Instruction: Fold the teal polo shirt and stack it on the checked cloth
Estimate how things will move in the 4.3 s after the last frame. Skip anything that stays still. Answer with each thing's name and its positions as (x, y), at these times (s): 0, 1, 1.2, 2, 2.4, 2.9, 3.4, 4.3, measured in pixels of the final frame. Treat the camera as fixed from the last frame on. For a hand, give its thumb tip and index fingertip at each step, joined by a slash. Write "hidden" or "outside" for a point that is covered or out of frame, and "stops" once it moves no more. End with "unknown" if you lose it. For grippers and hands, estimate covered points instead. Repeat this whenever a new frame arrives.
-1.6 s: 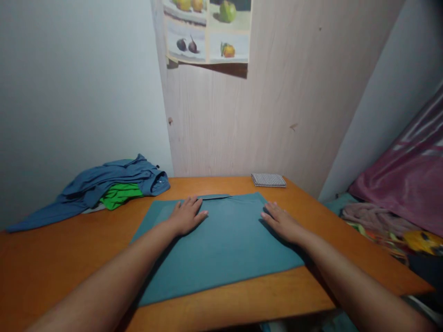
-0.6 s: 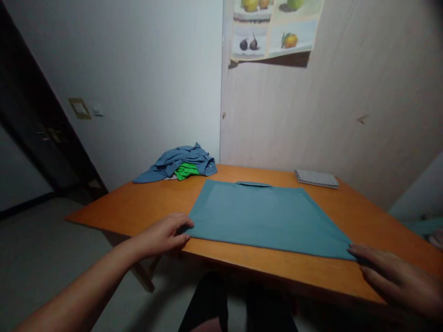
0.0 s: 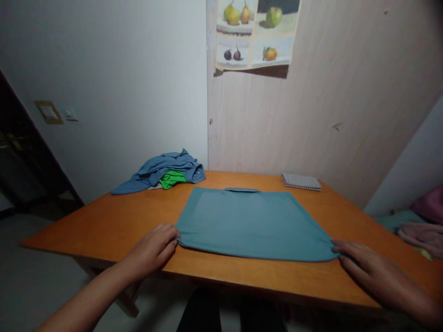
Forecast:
teal polo shirt: (251, 223) (245, 198) (245, 202) (241, 202) stops
left hand: (177, 242)/(179, 244) (195, 179)/(194, 181) (199, 182)/(197, 185) (200, 185)/(196, 186) (219, 188)/(219, 184) (222, 198)/(220, 190) (246, 197)/(245, 191) (246, 202)/(244, 192)
right hand: (341, 261)/(333, 251) (297, 187)/(299, 188) unknown

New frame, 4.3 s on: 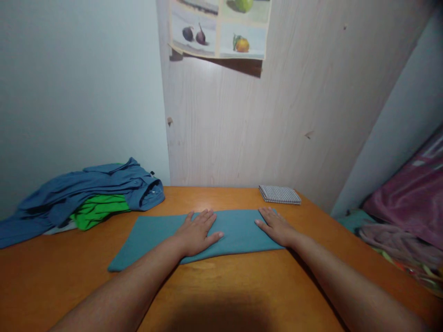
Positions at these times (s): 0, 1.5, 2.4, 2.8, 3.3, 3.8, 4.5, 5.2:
teal polo shirt: (215, 234) outside hidden hidden hidden hidden hidden hidden
left hand: (221, 236)/(218, 217) outside (155, 292)/(156, 263) (183, 305)/(180, 269) (237, 303)/(222, 259) unknown
right hand: (257, 223)/(260, 211) (349, 331)/(325, 301) (286, 262)/(288, 242) (286, 262)/(287, 243) (285, 263)/(287, 243) (255, 270)/(256, 241) (236, 292)/(238, 257) (187, 329)/(203, 268)

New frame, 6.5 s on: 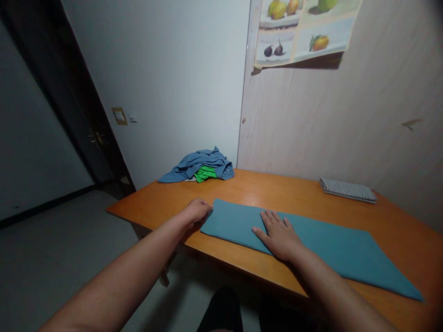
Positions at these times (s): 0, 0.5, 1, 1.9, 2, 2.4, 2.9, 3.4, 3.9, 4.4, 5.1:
teal polo shirt: (294, 242) (294, 242) (309, 236) (325, 240) (325, 241) (328, 240) (317, 238) stops
left hand: (214, 207)/(208, 213) (220, 215)/(215, 214) (222, 205)/(220, 206) (267, 215)/(265, 202) (269, 220)/(266, 205) (256, 204)/(257, 201) (267, 221)/(267, 211) (262, 207)/(264, 202) (266, 222)/(271, 216) unknown
right hand: (255, 229)/(263, 214) (254, 228)/(262, 213) (253, 227)/(261, 213) (286, 204)/(279, 200) (289, 204)/(281, 201) (294, 204)/(286, 205) (285, 207)/(283, 207) (278, 213)/(280, 204) (281, 214)/(283, 204) (286, 210)/(286, 205) (276, 216)/(269, 213)

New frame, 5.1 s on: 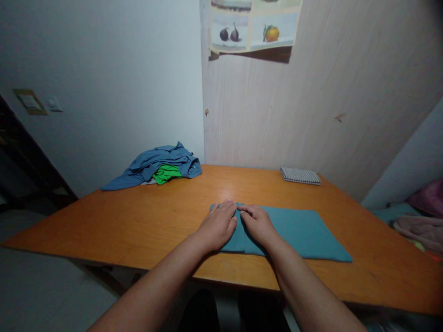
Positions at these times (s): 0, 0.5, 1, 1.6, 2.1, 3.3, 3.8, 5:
teal polo shirt: (277, 231) (277, 231) (277, 231) (277, 231) (267, 231) (248, 229) (246, 229) (251, 228)
left hand: (236, 220)/(238, 207) (245, 229)/(242, 213) (248, 233)/(242, 212) (250, 237)/(242, 212) (251, 237)/(242, 212) (254, 236)/(243, 212) (250, 230)/(243, 212) unknown
right hand: (242, 212)/(235, 210) (250, 204)/(249, 199) (255, 203)/(255, 204) (318, 217)/(323, 223) (311, 225)/(315, 229) (259, 225)/(256, 215) (257, 209)/(254, 206) (285, 218)/(289, 228)

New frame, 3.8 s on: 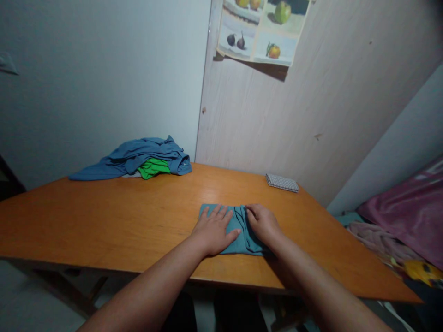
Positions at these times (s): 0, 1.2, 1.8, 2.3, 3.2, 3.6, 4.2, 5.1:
teal polo shirt: (237, 230) (239, 229) (239, 227) (230, 223) (217, 223) (218, 226) (216, 222) (232, 228)
right hand: (248, 211)/(244, 208) (271, 220)/(274, 229) (267, 224)/(273, 228) (244, 208)/(249, 210) (211, 221)/(213, 232) (241, 233)/(235, 225) (235, 252)/(225, 239) (258, 235)/(246, 224)

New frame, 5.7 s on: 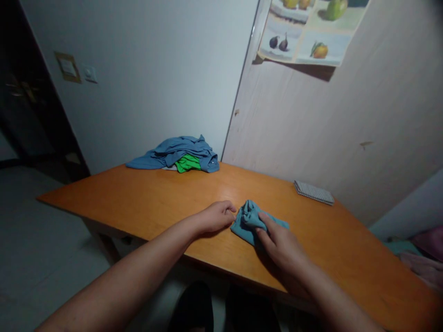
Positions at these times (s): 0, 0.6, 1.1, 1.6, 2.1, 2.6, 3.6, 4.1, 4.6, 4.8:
left hand: (234, 222)/(237, 217) (248, 211)/(253, 207) (249, 209)/(251, 212) (247, 209)/(249, 207) (243, 202)/(245, 201) (251, 211)/(255, 205) (254, 217)/(252, 205) (255, 226)/(252, 205) (255, 239)/(254, 206) (257, 240)/(254, 207)
right hand: (255, 234)/(255, 214) (269, 214)/(262, 217) (264, 216)/(258, 213) (261, 234)/(254, 216) (252, 245)/(245, 225) (288, 230)/(282, 221) (304, 233)/(295, 235) (282, 221)/(277, 217) (279, 222)/(272, 220) (280, 223)/(272, 219)

